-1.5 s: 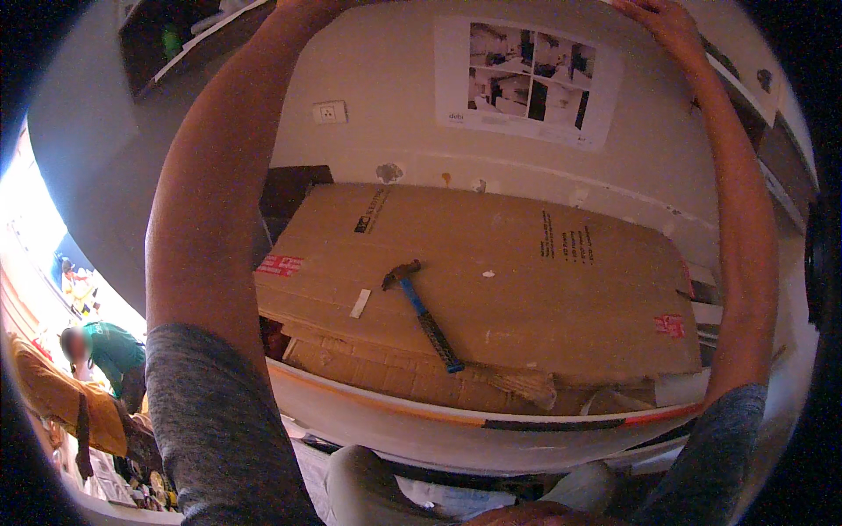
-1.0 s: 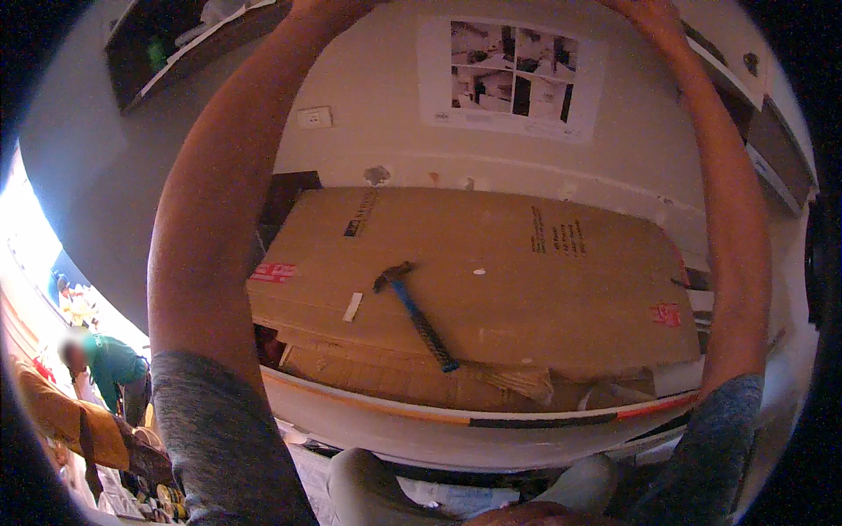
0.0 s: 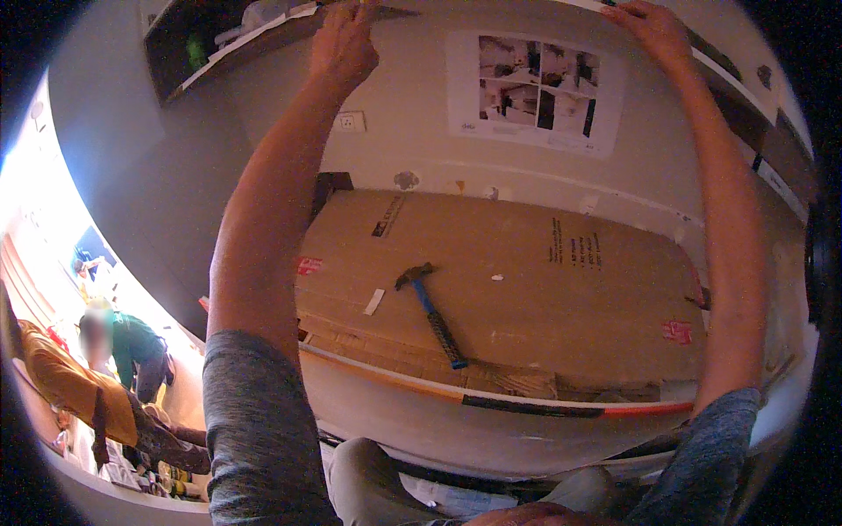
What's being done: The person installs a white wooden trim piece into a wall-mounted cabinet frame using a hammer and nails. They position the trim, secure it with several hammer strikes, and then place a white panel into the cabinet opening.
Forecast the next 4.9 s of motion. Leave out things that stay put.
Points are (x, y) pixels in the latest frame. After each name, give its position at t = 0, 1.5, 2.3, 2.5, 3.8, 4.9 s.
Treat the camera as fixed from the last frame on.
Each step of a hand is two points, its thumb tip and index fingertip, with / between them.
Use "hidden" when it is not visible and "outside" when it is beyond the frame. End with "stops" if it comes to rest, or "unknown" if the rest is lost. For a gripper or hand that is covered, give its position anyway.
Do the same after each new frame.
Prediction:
left hand: (354, 32)/outside outside (382, 40)/outside (371, 46)/outside outside outside
right hand: (607, 10)/(623, 18) (613, 9)/(631, 12) (611, 11)/(627, 17) (610, 9)/(624, 16) (578, 33)/outside (706, 104)/(715, 62)

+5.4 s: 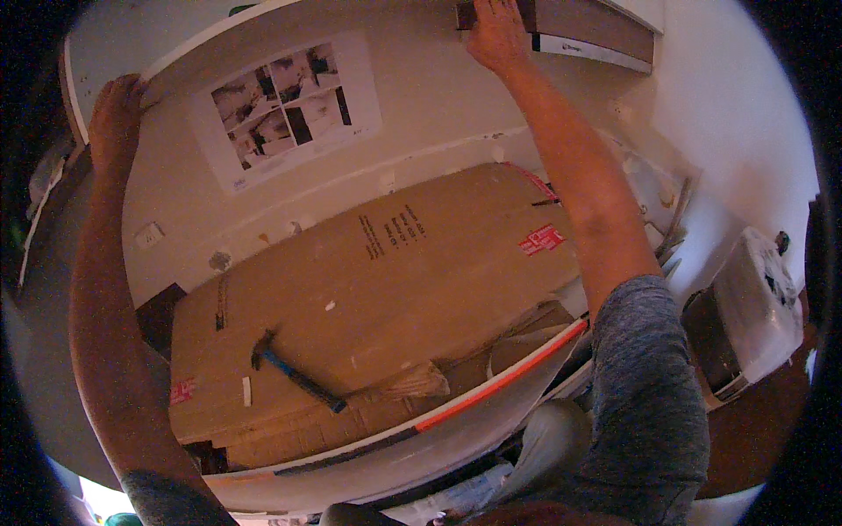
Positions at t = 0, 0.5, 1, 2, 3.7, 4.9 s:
blue-handled claw hammer: (292, 373) (292, 373) (292, 373) (292, 373) (227, 255) (145, 168)
small white trim strip: (246, 391) (246, 391) (246, 391) hidden (117, 186) hidden
left hand: (138, 88)/(135, 78) (151, 109)/(148, 95) (136, 130)/(135, 141) (140, 154)/(150, 161) (136, 219)/(144, 224) (108, 173)/(110, 164)
right hand: (479, 25)/outside (509, 32)/(530, 0) (527, 35)/(518, 44) (558, 56)/(548, 67) (259, 283)/(279, 285) (165, 166)/(182, 152)

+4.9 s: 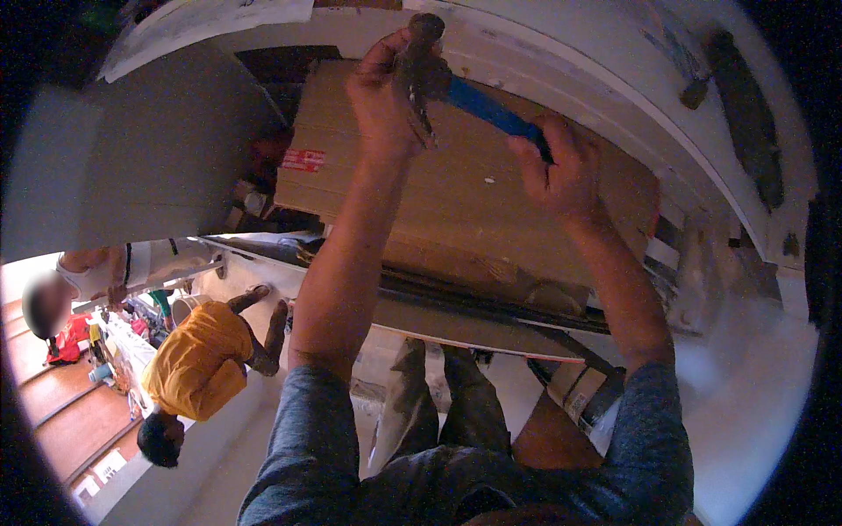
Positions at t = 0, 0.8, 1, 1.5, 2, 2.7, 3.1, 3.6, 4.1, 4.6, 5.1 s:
blue-handled claw hammer: (489, 112) (523, 141) (521, 106) (529, 93) (544, 70) (547, 34) (559, 160) (545, 171) (580, 154) (620, 215) (587, 333)
small white trim strip: hidden (472, 25) (469, 24) (462, 21) outside outside (483, 183) (518, 228) (543, 212) (579, 253) hidden
left hand: (414, 50)/(418, 34) (454, 43)/(453, 37) (449, 45)/(451, 33) (455, 33)/(452, 24) (467, 6)/outside outside (474, 196)/(471, 199) (523, 252)/(515, 249) (543, 243)/(533, 243) (457, 324)/(469, 298) (170, 277)/(296, 262)
right hand: (515, 137)/(534, 132) (536, 157)/(550, 146) (528, 132)/(540, 127) (539, 115)/(558, 114) (559, 90)/(573, 91) (562, 69)/(572, 57) (553, 194)/(565, 201) (530, 229)/(533, 232) (549, 215)/(550, 216) (591, 253)/(596, 253) (560, 363)/(571, 360)

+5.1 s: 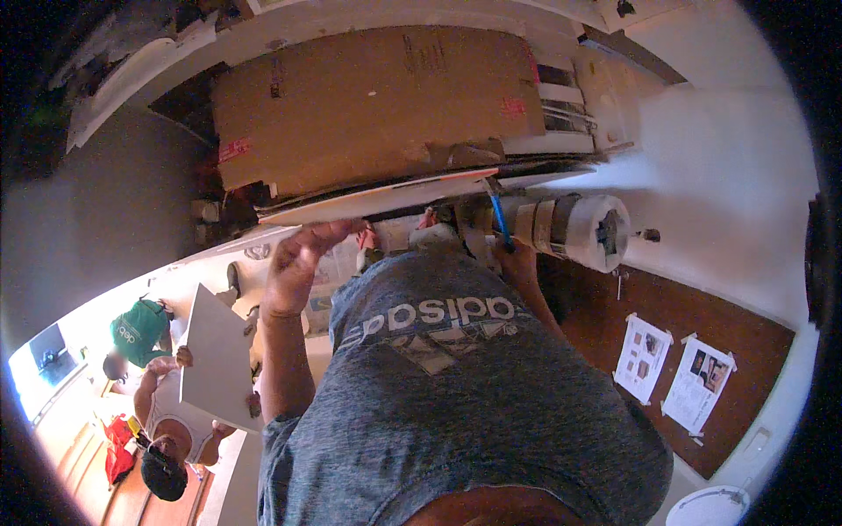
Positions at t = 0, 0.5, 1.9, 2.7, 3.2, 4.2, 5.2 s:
blue-handled claw hammer: (500, 220) (504, 209) (489, 200) (525, 261) (530, 272) (528, 286) (537, 303)
left hand: (311, 252)/(341, 234) (253, 447)/(649, 167) (335, 392)/(292, 390) (334, 279)/(303, 256) (394, 241)/(375, 206) (342, 66)/(285, 48) (392, 103)/(338, 84)
right hand: (496, 246)/(505, 242) (487, 229)/(494, 222) (491, 224)/(493, 222) (520, 280)/(523, 280) (519, 293)/(523, 293) (521, 304)/(527, 302) (529, 314)/(533, 313)

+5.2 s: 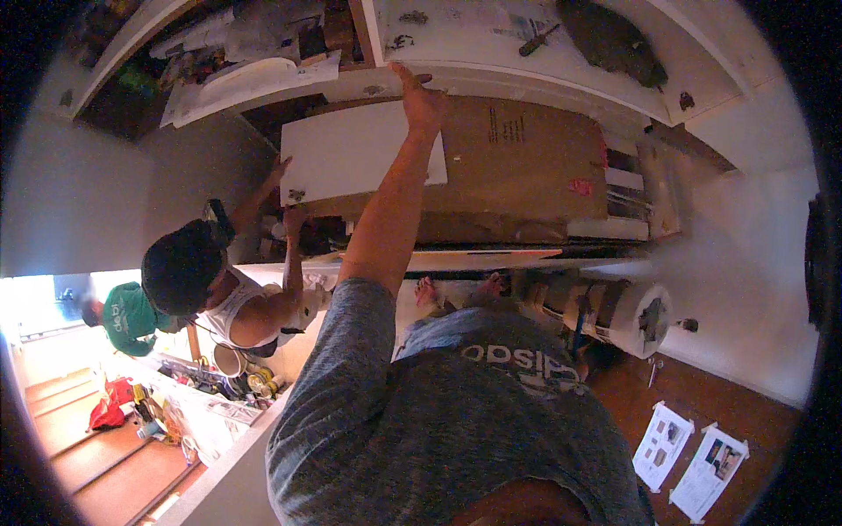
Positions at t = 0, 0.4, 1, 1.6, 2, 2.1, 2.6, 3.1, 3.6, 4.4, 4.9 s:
blue-handled claw hammer: (576, 337) (588, 314) (589, 308) (598, 277) (581, 204) (568, 201) (465, 209) (324, 284) (336, 282) (347, 253) hidden
tall white cabinet door: (730, 118) (730, 118) (730, 118) (730, 118) (730, 118) (730, 118) (730, 118) (745, 119) (747, 141) (727, 112) (677, 20)
left hand: (436, 89)/(388, 64) (411, 92)/(405, 51) (499, 94)/(510, 71) (580, 189)/(575, 168) (592, 218)/(584, 221) (577, 207)/(572, 217) (476, 200)/(478, 208) (357, 263)/(354, 266) (342, 263)/(347, 274) (382, 227)/(376, 241) (393, 218)/(383, 232)
right hand: (567, 347)/(571, 348) (576, 334)/(578, 334) (578, 328)/(581, 331) (587, 294)/(585, 294) (584, 243)/(592, 230) (579, 239)/(587, 221) (721, 162)/(711, 156) (724, 149)/(713, 142) (723, 183)/(717, 179) (673, 205)/(680, 204) (697, 170)/(705, 165)

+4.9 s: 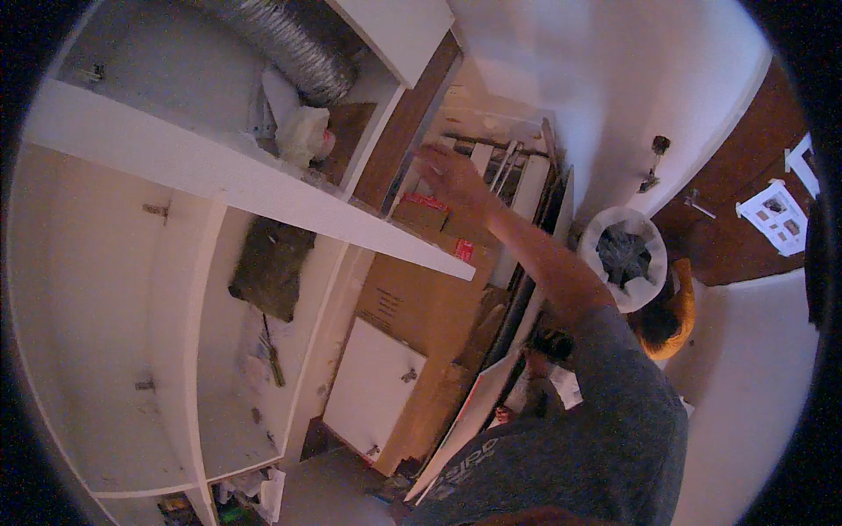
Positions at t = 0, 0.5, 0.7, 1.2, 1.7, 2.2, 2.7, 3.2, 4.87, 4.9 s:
blue-handled claw hammer: hidden hidden hidden hidden (409, 498) (448, 516) (458, 521) (420, 513) (344, 465) (344, 463)
tall white cabinet door: (230, 178) (230, 178) (230, 178) (237, 143) (312, 93) (345, 94) (337, 110) (329, 158) stops
left hand: (398, 461)/(408, 467) (401, 464)/(410, 470) (402, 461)/(410, 468) (407, 463)/(416, 470) (420, 479)/(425, 485) (448, 505)/(459, 507) (446, 514)/(459, 513) (415, 507)/(426, 506) (350, 495)/(356, 482) (351, 494)/(357, 481)
right hand: (419, 178)/(415, 151) (390, 131)/(378, 123) (381, 147)/(369, 142) (432, 265)/(418, 212) (462, 153)/(467, 135) (438, 52)/(448, 41) (418, 44)/(423, 46) (438, 65)/(434, 68) (369, 488)/(371, 484) (368, 487)/(371, 482)

